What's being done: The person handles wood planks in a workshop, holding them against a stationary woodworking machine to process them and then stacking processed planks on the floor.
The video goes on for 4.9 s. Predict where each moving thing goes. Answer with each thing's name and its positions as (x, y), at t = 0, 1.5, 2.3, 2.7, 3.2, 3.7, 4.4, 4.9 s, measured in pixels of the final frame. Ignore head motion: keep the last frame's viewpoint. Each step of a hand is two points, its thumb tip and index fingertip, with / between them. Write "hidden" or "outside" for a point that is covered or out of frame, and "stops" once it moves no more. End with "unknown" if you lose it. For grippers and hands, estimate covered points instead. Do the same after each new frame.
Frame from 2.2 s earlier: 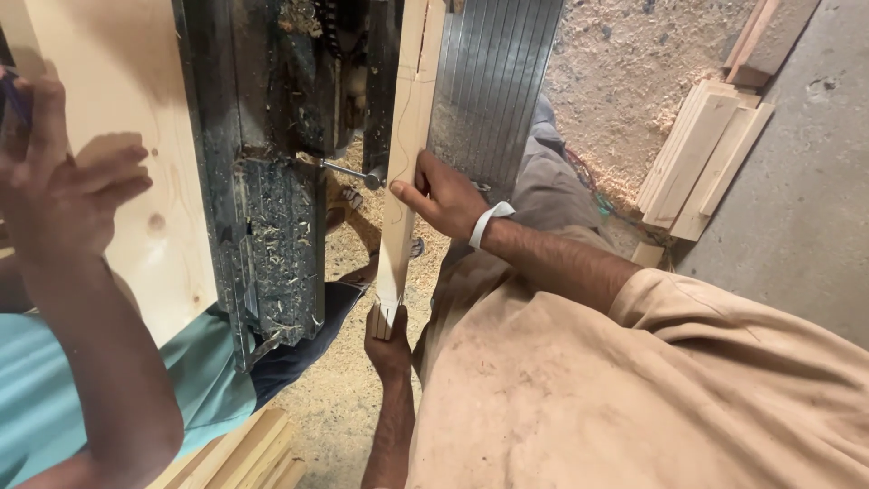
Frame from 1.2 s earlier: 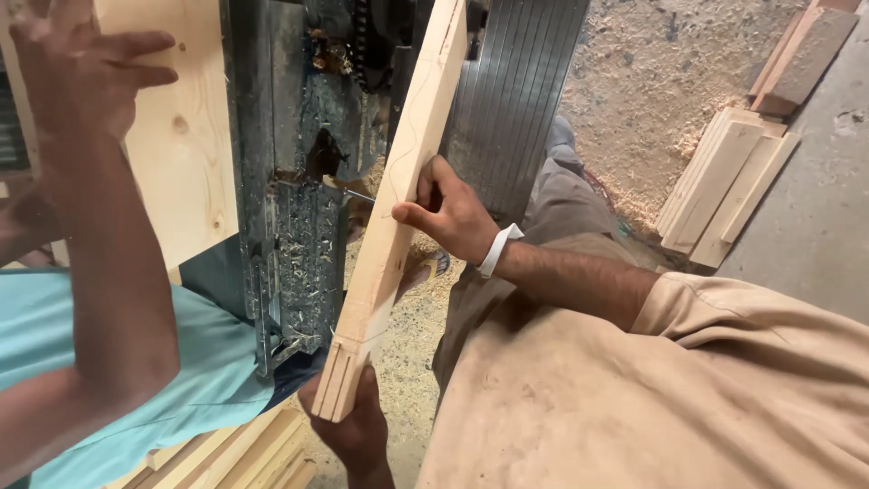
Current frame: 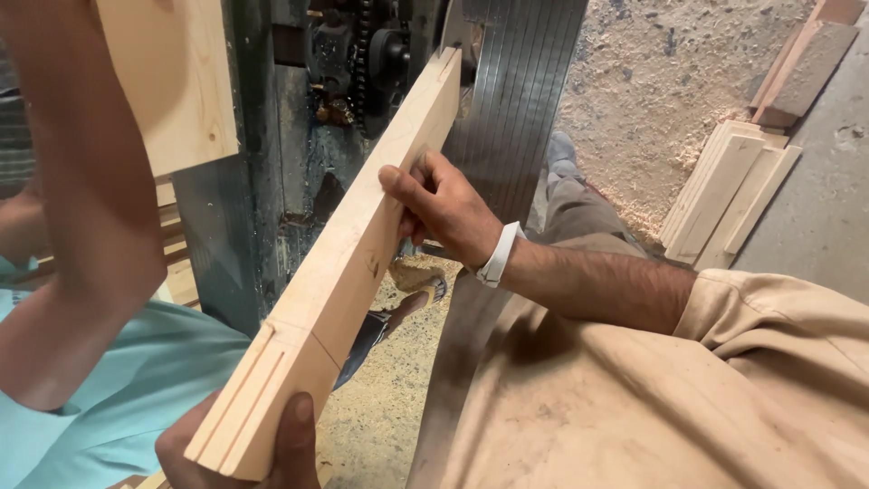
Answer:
pine plank with slotted ends: (377, 211) (382, 218) (434, 266) (452, 309) (460, 306) (463, 311) (475, 226) (435, 243)
left hand: (292, 392)/(225, 392) (321, 364)/(258, 355) (378, 423)/(366, 388) (422, 333)/(413, 311) (422, 321)/(422, 292) (432, 307)/(424, 287) (437, 311)/(429, 293) (414, 356)/(428, 343)
right hand: (389, 179)/(400, 185) (397, 161)/(410, 175) (458, 242)/(444, 239) (469, 345)/(450, 324) (471, 337)/(449, 301) (471, 333)/(443, 305) (470, 278)/(474, 255) (425, 267)/(438, 217)

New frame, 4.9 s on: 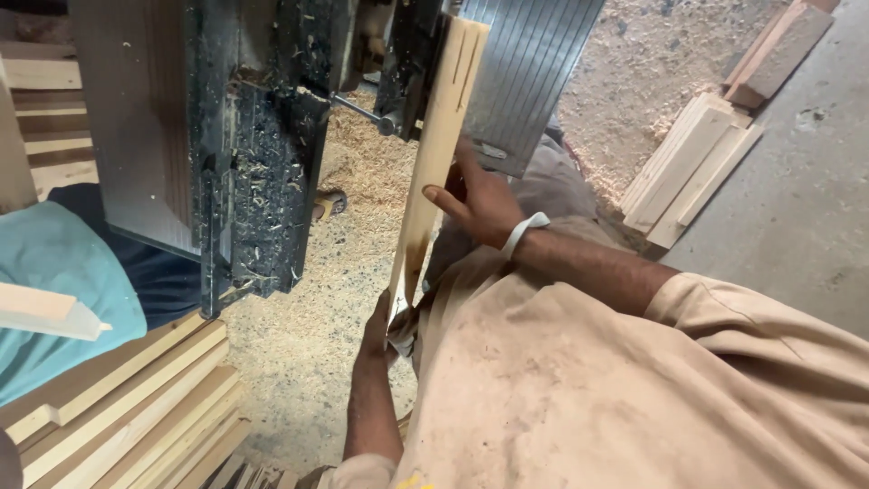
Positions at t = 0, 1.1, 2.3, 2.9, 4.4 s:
pine plank with slotted ends: (433, 170) (426, 138) (433, 164) (518, 226) (549, 273)
left hand: (384, 292)/(399, 282) (390, 310)/(376, 281) (386, 307)/(367, 283) (403, 286)/(376, 256) (540, 270)/(566, 259)
right hand: (429, 188)/(452, 134) (424, 158)/(465, 96) (432, 181)/(457, 143) (503, 267)/(502, 247) (551, 313)/(586, 289)

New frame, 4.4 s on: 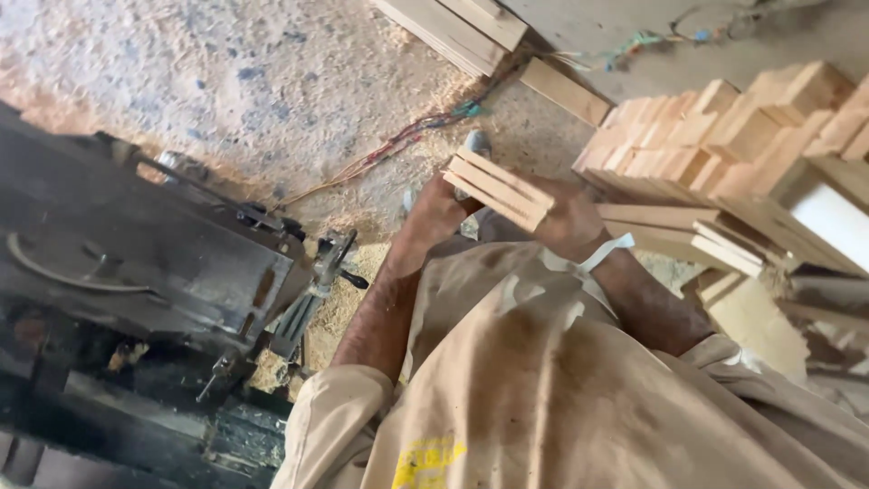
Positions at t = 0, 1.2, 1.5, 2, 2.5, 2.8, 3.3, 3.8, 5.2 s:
pine plank with slotted ends: (492, 194) (449, 128) (438, 173) (398, 163) (434, 135) (468, 89) (465, 57) (495, 60) (494, 50)
left hand: (492, 197)/(493, 171) (416, 114)/(454, 111) (380, 150)/(431, 154) (377, 152)/(401, 154) (416, 139)/(433, 147) (410, 81)/(403, 81) (399, 39)/(391, 31) (444, 53)/(434, 37) (457, 58)/(481, 36)
right hand: (517, 208)/(511, 171) (531, 277)/(545, 239) (510, 284)/(522, 246) (452, 213)/(462, 183) (430, 166)/(461, 135) (469, 126)/(482, 89) (467, 93)/(472, 53) (496, 98)/(506, 75) (501, 87)/(510, 88)

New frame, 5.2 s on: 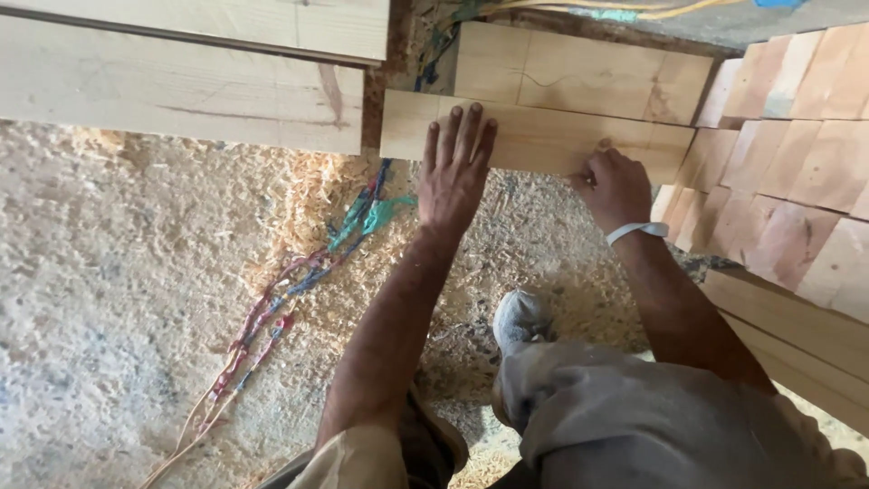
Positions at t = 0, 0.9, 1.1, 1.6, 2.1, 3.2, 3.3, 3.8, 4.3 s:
pine plank with slotted ends: (536, 139) (542, 114) (543, 115) (546, 114) (556, 121) (556, 167) (568, 172) (591, 427) (591, 427)
left hand: (461, 173)/(491, 117) (526, 140)/(509, 63) (545, 126)/(540, 40) (546, 132)/(548, 33) (550, 130)/(554, 34) (543, 201)/(531, 138) (537, 206)/(535, 141) (638, 302)/(622, 255) outside
right hand: (568, 179)/(589, 175) (564, 162)/(581, 151) (566, 175)/(587, 166) (567, 172)/(586, 164) (594, 84)/(631, 48) (595, 162)/(612, 154) (591, 194)/(620, 188) (637, 262)/(631, 241) outside

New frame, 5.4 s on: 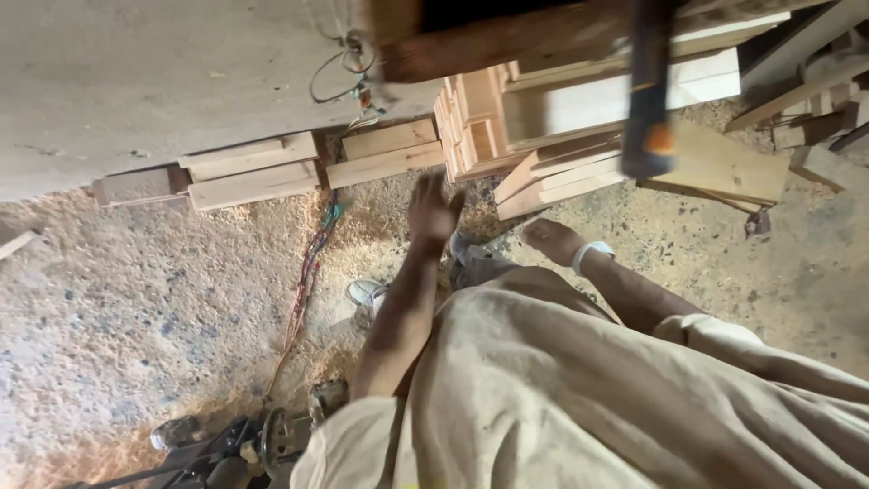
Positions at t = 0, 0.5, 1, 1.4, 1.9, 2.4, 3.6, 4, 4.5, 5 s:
knotty pine plank with plain ends: hidden (577, 61) (540, 148) (477, 274) (422, 312) (401, 309) (381, 395) (377, 395) (371, 395) (359, 404)
left hand: (464, 192)/(443, 168) (501, 114)/(488, 62) (468, 274)/(458, 229) (441, 407)/(402, 366) (494, 436)/(424, 424) (527, 391)/(481, 362) (522, 385)/(496, 370) (513, 416)/(496, 375) (505, 412)/(494, 372) (498, 399)/(485, 377)
right hand: (519, 236)/(520, 231) (541, 247)/(539, 245) (558, 191)/(528, 202) (478, 236)/(453, 244) (420, 299)/(393, 325) (398, 299)/(404, 314) (391, 423)/(334, 400) (388, 426)/(334, 400) (379, 434)/(327, 408) (366, 443)/(314, 418)

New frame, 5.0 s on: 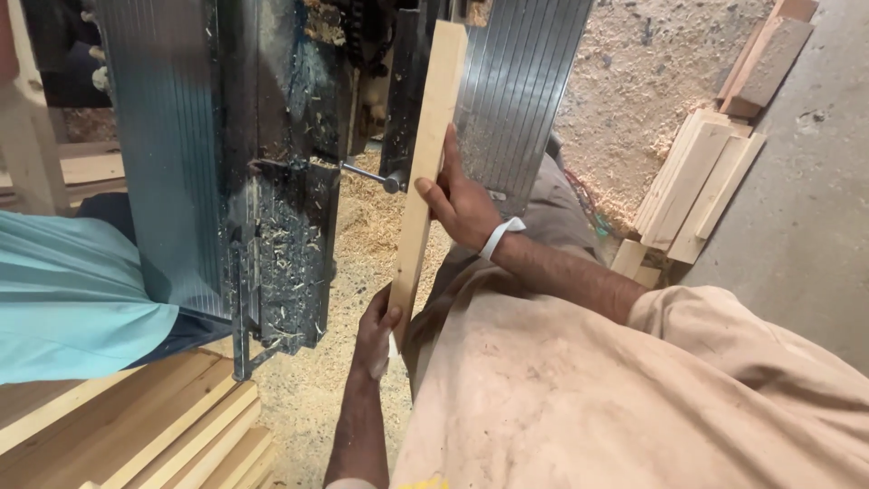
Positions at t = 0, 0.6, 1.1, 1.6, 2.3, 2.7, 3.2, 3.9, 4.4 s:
knotty pine plank with plain ends: (428, 163) (427, 151) (427, 151) (427, 162) (411, 167) (409, 166) (393, 162) (390, 137) (394, 126)
left hand: (399, 307)/(398, 283) (396, 298)/(397, 279) (398, 296)/(397, 274) (407, 380)/(383, 308) (370, 366)/(325, 351) (352, 367)/(302, 355) (315, 335)/(272, 312) (291, 248)/(188, 244) (302, 227)/(205, 214)
right hand: (421, 183)/(454, 124) (420, 172)/(453, 114) (413, 207)/(451, 143) (423, 188)/(459, 127) (407, 212)/(446, 114) (399, 243)/(433, 121) (391, 218)/(423, 88) (403, 170)/(429, 57) (404, 157)/(430, 54)

